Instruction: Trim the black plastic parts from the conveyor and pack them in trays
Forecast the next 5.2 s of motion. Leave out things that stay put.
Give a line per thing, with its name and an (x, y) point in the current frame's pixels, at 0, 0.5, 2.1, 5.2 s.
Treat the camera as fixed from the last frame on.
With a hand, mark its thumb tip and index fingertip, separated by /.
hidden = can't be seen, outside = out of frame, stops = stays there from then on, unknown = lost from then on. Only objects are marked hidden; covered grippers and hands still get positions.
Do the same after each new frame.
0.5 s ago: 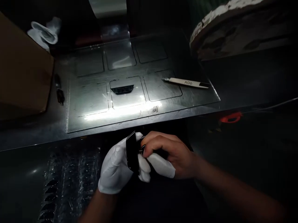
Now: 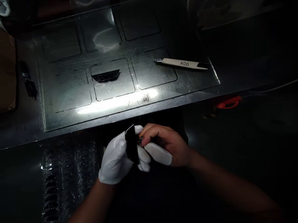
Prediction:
right hand: (147, 156)/(143, 146) (151, 158)/(147, 148) (150, 153)/(144, 136) unknown

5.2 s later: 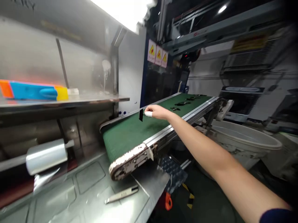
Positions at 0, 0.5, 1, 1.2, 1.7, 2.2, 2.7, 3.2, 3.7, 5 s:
glossy black plastic part with sprue: (141, 115) outside outside outside outside outside outside outside outside outside
right hand: (145, 117)/(146, 117) outside outside outside outside outside outside outside outside outside

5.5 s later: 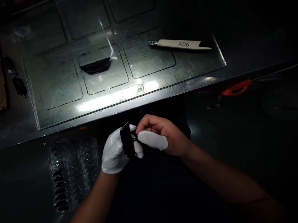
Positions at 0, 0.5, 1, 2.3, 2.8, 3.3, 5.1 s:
left hand: (120, 141)/(134, 127) (122, 142)/(134, 128) (131, 146)/(137, 130) unknown

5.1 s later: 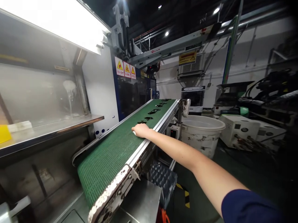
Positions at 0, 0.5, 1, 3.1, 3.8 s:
right hand: (135, 134)/(134, 131) (125, 140)/(119, 138) unknown

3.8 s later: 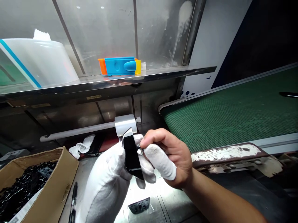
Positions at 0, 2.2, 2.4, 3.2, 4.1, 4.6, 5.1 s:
glossy black plastic part with sprue: (289, 95) (286, 99) (285, 99) (141, 153) (133, 148) (130, 150) (133, 152)
right hand: (147, 151)/(145, 148) outside outside (168, 153)/(166, 147) (145, 135)/(148, 136) (139, 137)/(143, 141) (143, 139)/(146, 141)

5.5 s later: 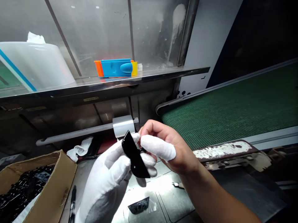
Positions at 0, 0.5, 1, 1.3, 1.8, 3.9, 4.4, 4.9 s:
glossy black plastic part with sprue: (135, 155) (133, 150) (123, 156) (123, 154) (132, 153) hidden hidden hidden
glossy black plastic part with sprue: hidden hidden hidden hidden hidden hidden (232, 87) (164, 157)
left hand: (129, 152)/(140, 139) (129, 149)/(137, 138) (106, 149)/(99, 133) (118, 148)/(113, 134) (127, 155)/(125, 149) unknown
right hand: (141, 141)/(145, 142) (142, 142)/(144, 141) (143, 170)/(143, 166) (142, 164)/(143, 159) (139, 152)/(142, 144) outside outside/(295, 81) unknown

